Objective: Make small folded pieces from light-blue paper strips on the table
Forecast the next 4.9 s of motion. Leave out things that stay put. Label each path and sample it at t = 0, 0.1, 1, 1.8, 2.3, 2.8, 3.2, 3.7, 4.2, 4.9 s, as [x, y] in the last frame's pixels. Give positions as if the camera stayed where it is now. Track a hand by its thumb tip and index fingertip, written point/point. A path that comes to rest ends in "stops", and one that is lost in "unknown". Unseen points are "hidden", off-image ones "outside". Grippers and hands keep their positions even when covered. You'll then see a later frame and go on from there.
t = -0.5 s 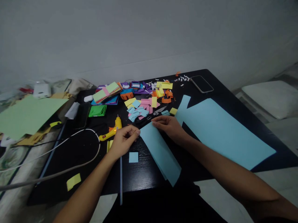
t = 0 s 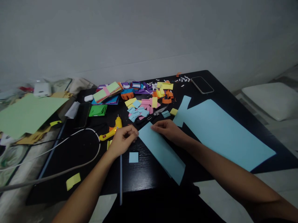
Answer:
light-blue folded paper strip: [162, 152] [162, 154] [152, 143] [159, 154] [157, 153] [157, 153] [158, 153] [155, 153] stops
left hand: [139, 132]/[137, 138] [141, 133]/[139, 137] [127, 130]/[126, 133] [145, 157]/[150, 150] [142, 161]/[155, 152] [143, 161]/[154, 153] [142, 163]/[147, 153] [141, 163]/[143, 153] [140, 163]/[143, 154] [144, 151]/[145, 152]
right hand: [149, 127]/[152, 132] [148, 131]/[151, 136] [166, 135]/[168, 140] [170, 141]/[167, 140] [167, 158]/[155, 153] [167, 156]/[158, 150] [173, 156]/[170, 147] [148, 152]/[153, 153] [160, 142]/[165, 148] [162, 145]/[164, 148]

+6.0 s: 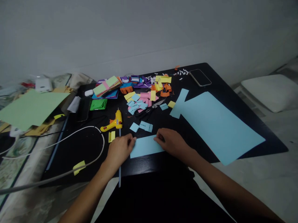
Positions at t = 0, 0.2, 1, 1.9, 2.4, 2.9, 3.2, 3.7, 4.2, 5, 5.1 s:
light-blue folded paper strip: [148, 146] [148, 146] [147, 146] [155, 149] [143, 140] [146, 142] [152, 144] [163, 121] [150, 138] [162, 140] [162, 142]
left hand: [135, 138]/[132, 144] [130, 139]/[128, 146] [132, 141]/[135, 142] [144, 139]/[146, 141] [129, 135]/[128, 140] [137, 138]/[136, 143] [145, 140]/[147, 142] [128, 125]/[128, 126] [140, 121]/[138, 118] [145, 125]/[146, 121] [146, 127]/[145, 129]
right hand: [156, 138]/[159, 140] [156, 139]/[159, 140] [158, 141]/[157, 138] [149, 140]/[149, 141] [176, 133]/[177, 135] [155, 137]/[154, 138] [152, 140]/[152, 142] [172, 120]/[172, 123] [156, 126]/[153, 132] [150, 135]/[148, 120] [150, 138]/[149, 122]

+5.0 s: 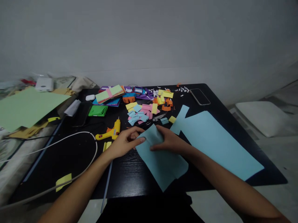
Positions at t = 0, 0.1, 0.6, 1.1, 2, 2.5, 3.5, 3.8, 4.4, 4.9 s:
light-blue folded paper strip: [161, 158] [161, 160] [148, 123] [150, 125] [156, 149] [159, 157] [155, 155] [156, 156] [148, 146] [149, 154]
left hand: [145, 139]/[146, 135] [146, 141]/[144, 143] [130, 124]/[129, 125] [134, 128]/[132, 124] [136, 133]/[142, 136] [145, 138]/[144, 141] [144, 140]/[144, 142] [144, 140]/[144, 142] [139, 134]/[139, 136] [142, 144]/[142, 146]
right hand: [149, 151]/[148, 133] [149, 154]/[148, 136] [163, 129]/[160, 121] [161, 127]/[159, 121] [157, 136]/[147, 133] [146, 143]/[148, 148] [142, 142]/[145, 139] [148, 143]/[149, 139] [172, 132]/[171, 132] [153, 143]/[152, 145]

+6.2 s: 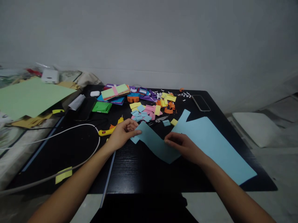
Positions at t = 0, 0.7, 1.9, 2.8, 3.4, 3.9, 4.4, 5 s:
light-blue folded paper strip: [158, 142] [158, 161] [152, 178] [150, 166] [146, 158] [148, 146] [145, 143] [140, 132]
left hand: [142, 132]/[138, 127] [146, 135]/[143, 137] [150, 141]/[148, 144] [145, 133]/[143, 131] [140, 128]/[140, 134] [139, 125]/[135, 135] [135, 122]/[135, 127] [134, 123]/[134, 129]
right hand: [164, 140]/[164, 144] [152, 143]/[151, 133] [151, 142]/[151, 143] [153, 139]/[153, 140] [156, 131]/[157, 134] [157, 131]/[156, 132] [154, 137]/[154, 138] [157, 132]/[159, 136]

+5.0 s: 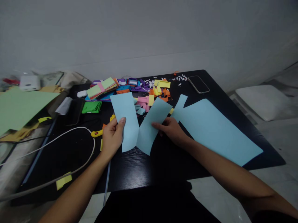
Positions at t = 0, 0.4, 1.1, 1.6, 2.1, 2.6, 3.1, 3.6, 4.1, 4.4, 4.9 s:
light-blue folded paper strip: [133, 127] [135, 125] [112, 108] [145, 137] [147, 150] [139, 162] [129, 158] [128, 166] [129, 162] [132, 157] [136, 155]
left hand: [125, 119]/[126, 125] [127, 119]/[126, 127] [114, 114]/[115, 118] [145, 138]/[140, 147] [139, 130]/[144, 135] [145, 136]/[149, 135] [150, 140]/[146, 144] [150, 139]/[151, 159] [153, 140]/[151, 167] [152, 141]/[149, 166] [151, 150]/[153, 153]
right hand: [150, 124]/[154, 128] [146, 133]/[151, 137] [153, 123]/[158, 125] [157, 115]/[158, 119] [149, 130]/[151, 129] [146, 133]/[149, 133] [147, 136]/[145, 129] [143, 152]/[145, 143] [141, 152]/[143, 145] [143, 149]/[146, 145] [148, 143]/[143, 132]

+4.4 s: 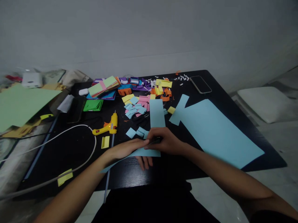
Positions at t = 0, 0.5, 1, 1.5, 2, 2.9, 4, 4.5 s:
light-blue folded paper strip: [133, 155] [136, 154] [133, 150] [132, 155] [131, 160] [130, 159] [129, 161] [128, 162]
left hand: [153, 140]/[150, 166] [152, 149]/[154, 152] [150, 143]/[149, 140] [148, 133]/[147, 137] [149, 134]/[146, 138] [147, 135]/[145, 137] [147, 137]/[145, 139] [147, 136]/[145, 140]
right hand: [144, 148]/[147, 145] [149, 142]/[144, 131] [150, 128]/[153, 131] [149, 131]/[152, 137] [148, 134]/[149, 136] [147, 137]/[146, 134] [147, 140]/[146, 137] [146, 136]/[149, 139]

